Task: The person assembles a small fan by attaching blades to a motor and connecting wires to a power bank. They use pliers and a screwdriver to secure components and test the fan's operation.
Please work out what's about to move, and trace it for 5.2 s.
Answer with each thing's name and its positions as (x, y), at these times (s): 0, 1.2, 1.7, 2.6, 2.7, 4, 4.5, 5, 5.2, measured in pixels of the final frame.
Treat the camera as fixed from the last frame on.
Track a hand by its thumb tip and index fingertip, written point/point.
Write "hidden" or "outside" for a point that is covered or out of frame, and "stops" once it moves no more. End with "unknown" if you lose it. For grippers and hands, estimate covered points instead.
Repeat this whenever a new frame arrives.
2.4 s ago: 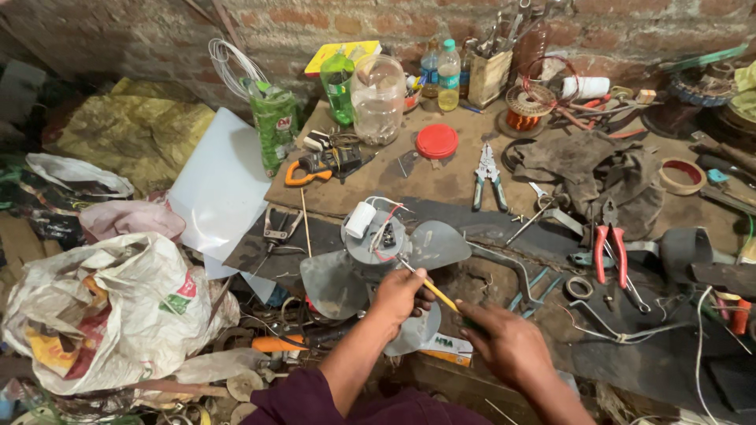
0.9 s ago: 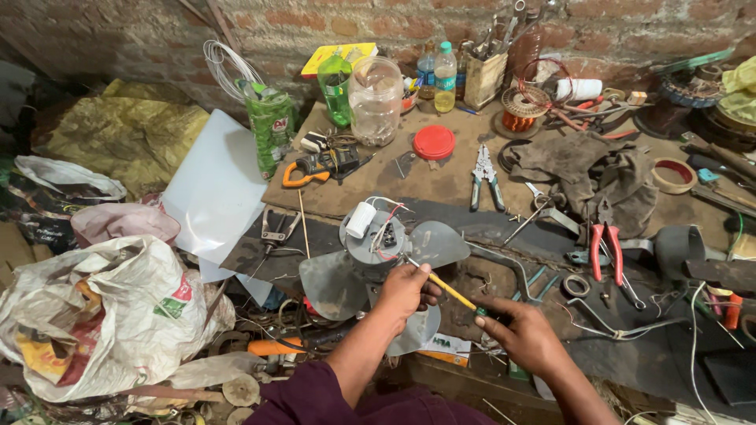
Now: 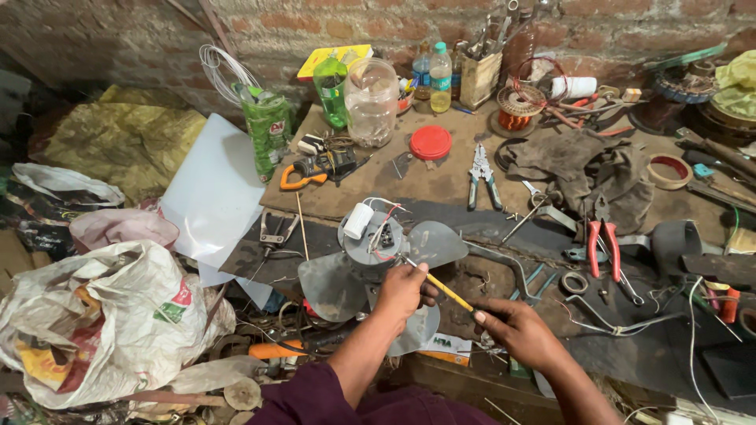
screwdriver with green handle and yellow shaft: (456, 299) (457, 297) (458, 300) (455, 304) (453, 314) (555, 288) (579, 313) (586, 405) (524, 349)
left hand: (425, 263)/(430, 278) (417, 262)/(425, 275) (420, 264)/(424, 276) (394, 257)/(399, 260) (392, 256)/(399, 259) (319, 284)/(316, 284) (322, 227)/(317, 228) (325, 193)/(325, 190) (323, 248)/(323, 232)
right hand: (478, 316)/(470, 305) (486, 318)/(483, 323) (506, 319)/(503, 333) (503, 333)/(499, 330) (501, 332)/(491, 346) (594, 334)/(580, 330) (610, 363)/(589, 348) outside (548, 418)/(543, 397)

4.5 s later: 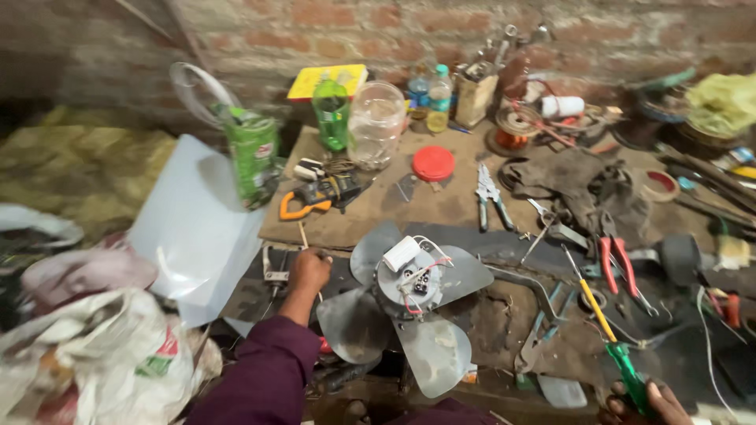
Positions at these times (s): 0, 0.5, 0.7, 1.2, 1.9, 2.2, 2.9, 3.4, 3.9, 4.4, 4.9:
screwdriver with green handle and yellow shaft: (606, 327) (626, 417) (568, 371) (532, 331) (505, 341) (504, 351) (497, 355) stops
left hand: (331, 259)/(325, 259) (330, 221)/(329, 218) (350, 286)/(344, 267) (374, 274)/(370, 259) (436, 322)/(443, 324) (443, 313)/(451, 317) (442, 307)/(450, 315) (439, 310)/(447, 314) (438, 309)/(447, 309) (424, 310)/(430, 307) (427, 310)/(433, 309)
right hand: (645, 374)/(621, 361) outside outside/(598, 419) (595, 372)/(585, 364) (569, 374)/(555, 369) (562, 383)/(551, 376) (557, 392)/(539, 389) (540, 402)/(532, 390) (550, 391)/(538, 392) (556, 387)/(539, 401) (555, 386)/(539, 403)

